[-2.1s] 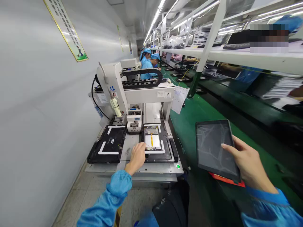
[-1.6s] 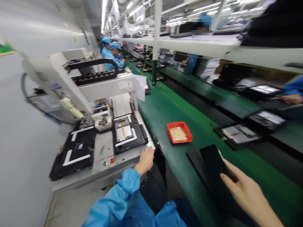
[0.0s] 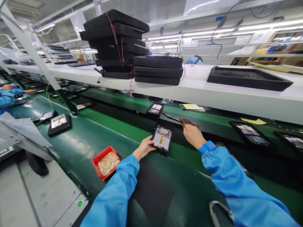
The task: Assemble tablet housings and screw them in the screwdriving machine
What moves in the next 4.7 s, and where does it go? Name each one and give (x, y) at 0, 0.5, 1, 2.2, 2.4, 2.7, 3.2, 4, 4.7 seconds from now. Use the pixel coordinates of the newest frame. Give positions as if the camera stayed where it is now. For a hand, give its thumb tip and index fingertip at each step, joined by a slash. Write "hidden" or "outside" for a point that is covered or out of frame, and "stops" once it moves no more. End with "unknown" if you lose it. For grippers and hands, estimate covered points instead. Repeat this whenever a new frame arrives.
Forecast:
tablet housing with orange flex cable: (162, 138) (161, 151) stops
tablet housing with orange flex cable: (174, 119) (155, 179) (140, 191) (140, 191) (140, 191) (140, 191) (140, 191) (140, 191) (142, 187)
black foam tray: (161, 141) (160, 154) stops
left hand: (153, 147)/(155, 142) (137, 186)/(136, 189) (124, 204)/(128, 197) (122, 226)/outside outside outside outside (100, 168)/(100, 169) (118, 215)/(127, 211)
right hand: (182, 125)/(178, 121) (179, 190)/(163, 179) outside/(127, 226) (125, 224)/outside (124, 226)/outside (124, 226)/outside (123, 226)/outside (149, 208)/(153, 210) (149, 222)/(145, 222)

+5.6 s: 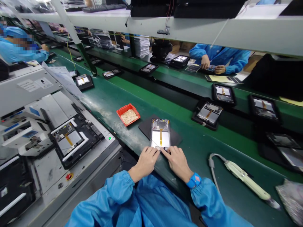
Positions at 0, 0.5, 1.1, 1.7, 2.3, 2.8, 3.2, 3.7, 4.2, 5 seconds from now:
tablet housing with orange flex cable: (68, 139) (68, 139) (68, 139) (69, 133) (64, 117) (94, 104) (126, 118) (164, 129) (162, 145) (160, 141)
tablet housing with orange flex cable: (160, 134) (162, 135) (81, 145) (6, 196) (26, 152) (52, 137) (48, 140) (58, 135) stops
left hand: (154, 157)/(160, 152) (158, 148)/(154, 151) (85, 168)/(89, 171) (23, 218)/(39, 213) (42, 164)/(46, 169) (62, 147)/(63, 148) (80, 153)/(85, 145) (109, 146)/(113, 142) (160, 157)/(156, 148) (153, 151)/(153, 140)
right hand: (170, 155)/(163, 149) (177, 150)/(172, 147) (116, 134)/(116, 131) (56, 139)/(54, 131) (64, 114)/(65, 112) (96, 96)/(98, 87) (125, 108)/(130, 99) (169, 132)/(164, 122) (165, 138)/(165, 132) (193, 97)/(189, 94)

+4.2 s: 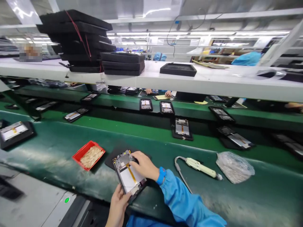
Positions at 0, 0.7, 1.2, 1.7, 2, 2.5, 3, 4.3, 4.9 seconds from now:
tablet housing with orange flex cable: (129, 173) (127, 168) (123, 170) (117, 173) (124, 176) stops
black foam tray: (122, 57) (122, 57) (123, 56) (124, 56) (123, 58) (123, 59) (133, 61) (163, 165) (162, 169)
black foam tray stack: (123, 68) (123, 68) (123, 68) (122, 66) (121, 67) (123, 67) (133, 68) (164, 176) (163, 177)
left hand: (131, 188)/(127, 178) (123, 185)/(122, 171) unknown
right hand: (131, 163)/(130, 156) (134, 122)/(133, 119) (133, 74)/(134, 61) (136, 68)/(136, 60) (129, 71)/(127, 51) (132, 70)/(128, 54) (147, 71)/(142, 53) (183, 175)/(172, 165) (177, 171)/(172, 177)

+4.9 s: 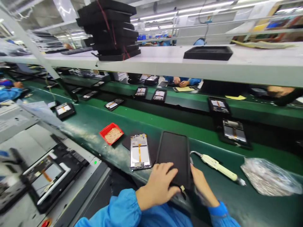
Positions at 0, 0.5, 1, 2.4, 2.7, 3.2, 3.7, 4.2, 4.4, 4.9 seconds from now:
tablet housing with orange flex cable: (140, 151) (139, 150) (173, 155) (173, 131) (185, 123) (192, 130) (188, 135) (173, 127) (167, 130) (177, 126)
black foam tray: (173, 158) (174, 160) (173, 159) (171, 135) (183, 126) (187, 132) (182, 136) (170, 130) (165, 132) (174, 129)
left hand: (171, 178)/(171, 165) (133, 162)/(132, 164) (163, 164)/(163, 167) (159, 140)/(159, 137) (163, 148)/(162, 146) (169, 145)/(164, 135) (175, 136)/(172, 136) (161, 130)/(160, 131) (158, 132)/(158, 133) (169, 128)/(166, 129)
right hand: (188, 163)/(182, 168) (186, 163)/(189, 167) (188, 161)/(187, 157) (180, 138)/(179, 138) (194, 131)/(192, 130) (197, 139)/(196, 138) (201, 157)/(195, 161) (186, 146)/(185, 151) (181, 151)/(182, 155) (192, 152)/(192, 159)

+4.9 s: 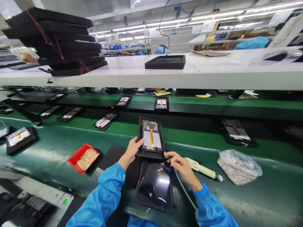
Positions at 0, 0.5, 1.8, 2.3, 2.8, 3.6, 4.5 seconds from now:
tablet housing with orange flex cable: (151, 136) (155, 124) (147, 130) stops
tablet housing with orange flex cable: (155, 183) (157, 173) (137, 163) (121, 161) (113, 158) stops
black foam tray: (151, 138) (155, 126) (146, 131) stops
left hand: (145, 138)/(144, 138) (149, 123)/(146, 125) (127, 175)/(131, 169) (104, 181)/(109, 178) (99, 177)/(102, 174) (102, 180)/(107, 178) (82, 160)/(84, 161)
right hand: (170, 161)/(172, 167) (179, 157)/(178, 163) (146, 157)/(147, 151) (121, 157)/(122, 154) (103, 186)/(100, 184) (104, 177)/(109, 177) (107, 169)/(112, 169)

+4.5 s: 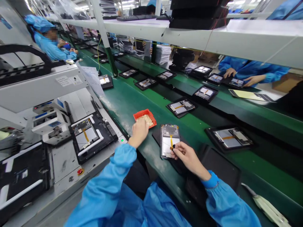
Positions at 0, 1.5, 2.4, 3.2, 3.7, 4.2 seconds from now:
tablet housing with orange flex cable: (85, 134) (85, 134) (85, 134) (81, 107) (121, 106) (171, 124)
tablet housing with orange flex cable: (170, 141) (170, 141) (144, 143) (57, 147) (82, 130) (84, 131)
left hand: (146, 125)/(146, 126) (168, 166)/(174, 160) (130, 161)/(129, 167) (51, 163)/(54, 170) (79, 141)/(79, 143) (119, 153)/(124, 145)
right hand: (172, 149)/(173, 151) (182, 164)/(173, 158) unknown

